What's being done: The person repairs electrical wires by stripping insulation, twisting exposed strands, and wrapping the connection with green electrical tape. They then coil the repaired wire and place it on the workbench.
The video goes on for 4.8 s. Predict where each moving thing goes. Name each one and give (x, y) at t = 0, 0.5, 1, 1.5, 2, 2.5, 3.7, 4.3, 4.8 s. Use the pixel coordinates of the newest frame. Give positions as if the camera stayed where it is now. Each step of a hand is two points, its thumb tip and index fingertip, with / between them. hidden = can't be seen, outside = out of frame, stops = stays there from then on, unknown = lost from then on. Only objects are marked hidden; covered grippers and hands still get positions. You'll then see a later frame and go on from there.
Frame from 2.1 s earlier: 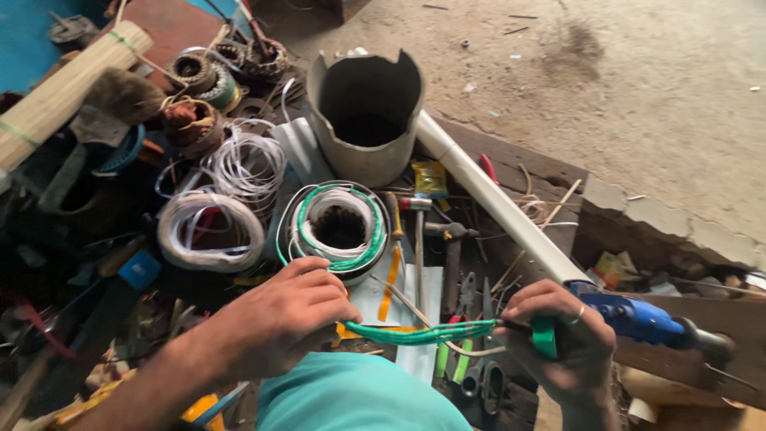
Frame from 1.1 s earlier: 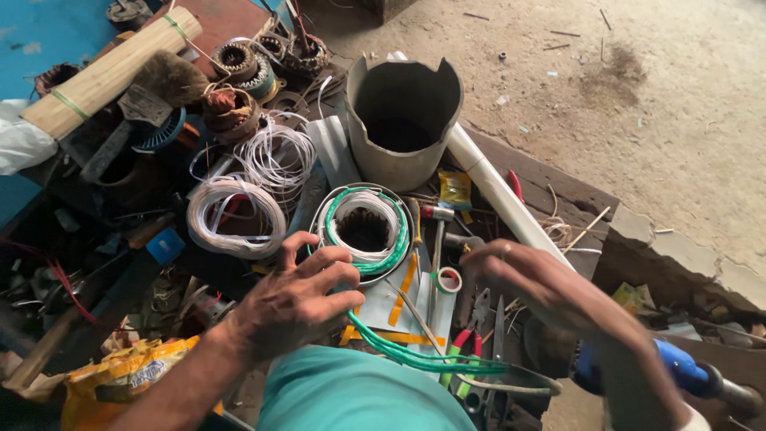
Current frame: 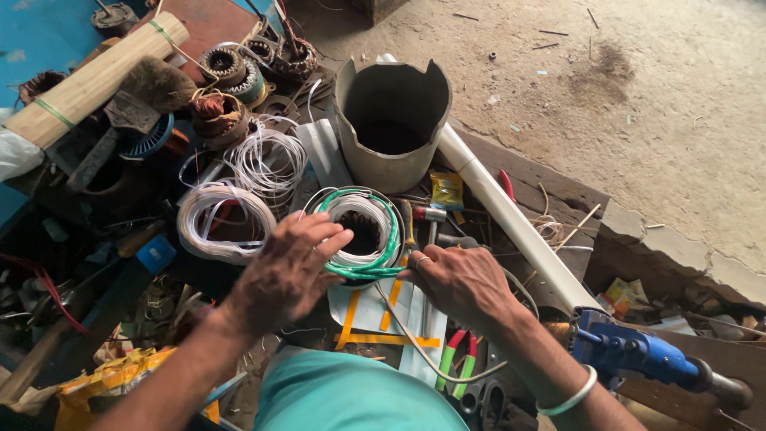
left hand: (342, 278)/(349, 232) (338, 274)/(344, 245) (313, 199)/(335, 179) (325, 176)/(352, 174) (352, 191)/(364, 189) (311, 218)/(330, 181) (311, 232)/(307, 223) stops

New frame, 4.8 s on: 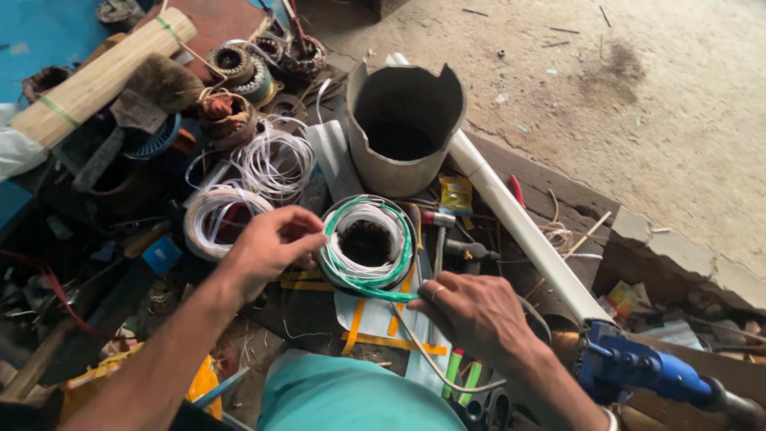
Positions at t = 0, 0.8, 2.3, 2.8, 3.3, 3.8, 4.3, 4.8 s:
green-taped wire bundle with grey cable: (400, 296) (385, 308) (387, 302) (387, 297) (394, 283) (413, 276) (443, 276) (458, 289)
left hand: (321, 240)/(321, 234) (325, 245)/(323, 244) (322, 257)/(320, 247) (341, 301)/(341, 281) (383, 302)/(374, 250) (432, 302)/(384, 281) (425, 302)/(378, 284) (417, 306)/(430, 278)
right hand: (410, 306)/(432, 301) (414, 318)/(391, 292) (404, 308)/(401, 290) (407, 305)/(400, 284) (407, 291)/(412, 271) (420, 292)/(417, 269) (487, 278)/(479, 258) (493, 294)/(483, 279)

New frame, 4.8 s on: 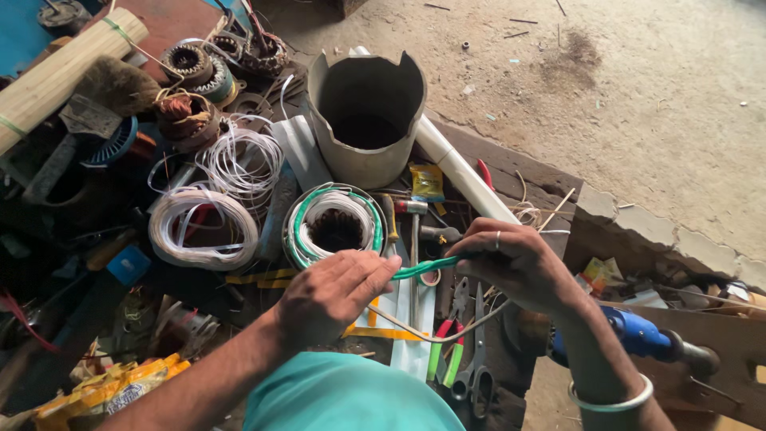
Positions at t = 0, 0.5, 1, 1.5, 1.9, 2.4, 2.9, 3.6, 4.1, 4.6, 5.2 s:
green electrical tape roll: (430, 275) (430, 275) (430, 275) (430, 275) (430, 275) (430, 275) (430, 275) (430, 275) (425, 271) (559, 317) (444, 317)
green-taped wire bundle with grey cable: (425, 267) (429, 279) (444, 282) (445, 295) (447, 298) (457, 299) (454, 303) (444, 309) (442, 315) (463, 301) (460, 306)
left hand: (386, 286)/(396, 256) (405, 294)/(431, 275) (403, 292)/(414, 298) (413, 302)/(440, 296) (426, 296)/(446, 302) (459, 317)/(457, 300) (449, 317)/(445, 284) (422, 327)/(427, 312) (404, 332)/(433, 310) (434, 325)/(446, 310) (436, 330)/(462, 277)
right hand: (460, 270)/(449, 256) (465, 269)/(454, 259) (482, 285)/(476, 242) (484, 296)/(478, 274) (481, 299)/(474, 276) (475, 304)/(471, 282) (467, 317)/(468, 291) (527, 247)/(479, 252) (432, 285)/(429, 275) (579, 335)/(558, 328) (443, 337)/(440, 322)

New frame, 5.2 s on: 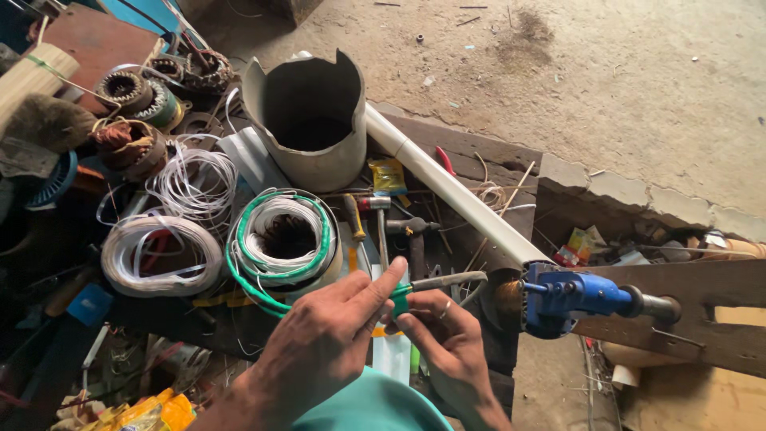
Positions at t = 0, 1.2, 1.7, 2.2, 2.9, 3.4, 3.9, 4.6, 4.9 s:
green electrical tape roll: (400, 304) (418, 254) (408, 324) (416, 258) (408, 298) (408, 275) (419, 314) (423, 340) (425, 352)
green-taped wire bundle with grey cable: (403, 289) (394, 290) (398, 290) (390, 295) (387, 296) (401, 313) (394, 305) (388, 323) (400, 312)
left hand: (383, 317)/(401, 260) (378, 312)/(395, 288) (382, 301)/(391, 281) (389, 302)/(390, 301) (390, 302)/(399, 328) (407, 335)/(397, 319) (407, 368)/(409, 322) (407, 309)/(421, 296) (386, 356)/(413, 329)
right hand: (404, 324)/(400, 310) (405, 283)/(411, 274) (438, 296)/(428, 287) (399, 294)/(415, 273) (422, 306)/(424, 279) (405, 281)/(426, 310) (428, 304)/(431, 293) (428, 325)/(428, 312) (450, 302)/(438, 296)

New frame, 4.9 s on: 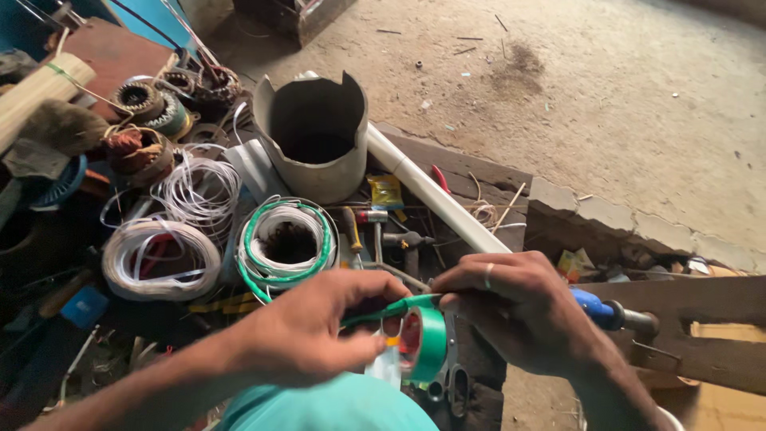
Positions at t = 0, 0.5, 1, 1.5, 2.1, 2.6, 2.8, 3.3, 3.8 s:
green electrical tape roll: (424, 344) (409, 354) (354, 255) (423, 359) (360, 278) (438, 338) (434, 342) (393, 303) (385, 268)
green-taped wire bundle with grey cable: (401, 306) (425, 302) (388, 306) (415, 316) (400, 306) (413, 305) (404, 308) (416, 297) (370, 317)
left hand: (388, 347)/(413, 323) (416, 327)/(413, 300) (388, 278)/(368, 259) (395, 320)/(405, 324) (387, 294)/(366, 290) (398, 318)/(410, 311) (401, 305)/(419, 316) (420, 334)/(401, 298) (406, 303)/(411, 300)
right hand: (448, 299)/(437, 293) (439, 303)/(435, 303) (417, 314)/(416, 305) (445, 317)/(436, 308) (416, 314)/(417, 305) (443, 299)/(435, 290) (428, 301)/(422, 294) (426, 294)/(428, 293) (414, 306)/(414, 297)

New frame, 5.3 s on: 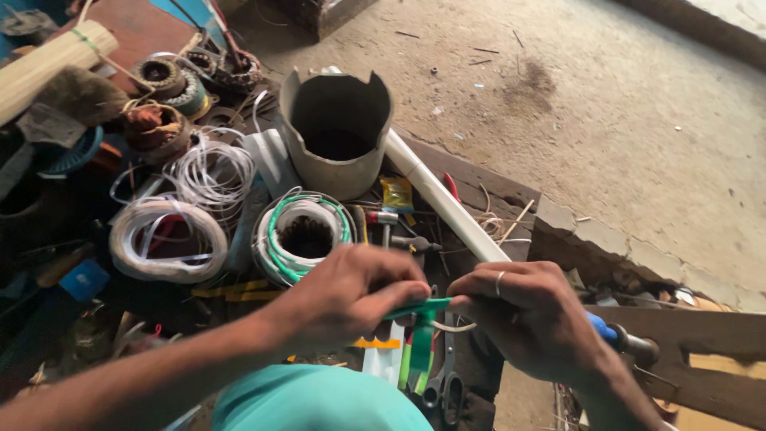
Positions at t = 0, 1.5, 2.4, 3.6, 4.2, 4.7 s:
green electrical tape roll: (421, 356) (429, 352) (425, 330) (409, 317) (415, 330) (419, 338)
green-taped wire bundle with grey cable: (419, 308) (426, 307) (433, 294) (426, 293) (395, 305) (412, 301)
left hand: (410, 298)/(410, 302) (409, 324)/(422, 314) (420, 312)/(423, 295) (422, 316)/(423, 268) (404, 302)/(408, 276) (394, 313)/(405, 305)
right hand: (454, 310)/(451, 302) (451, 311)/(450, 303) (438, 297)/(436, 297) (440, 299)/(438, 294) (428, 303)/(427, 293) (429, 301)/(427, 296)

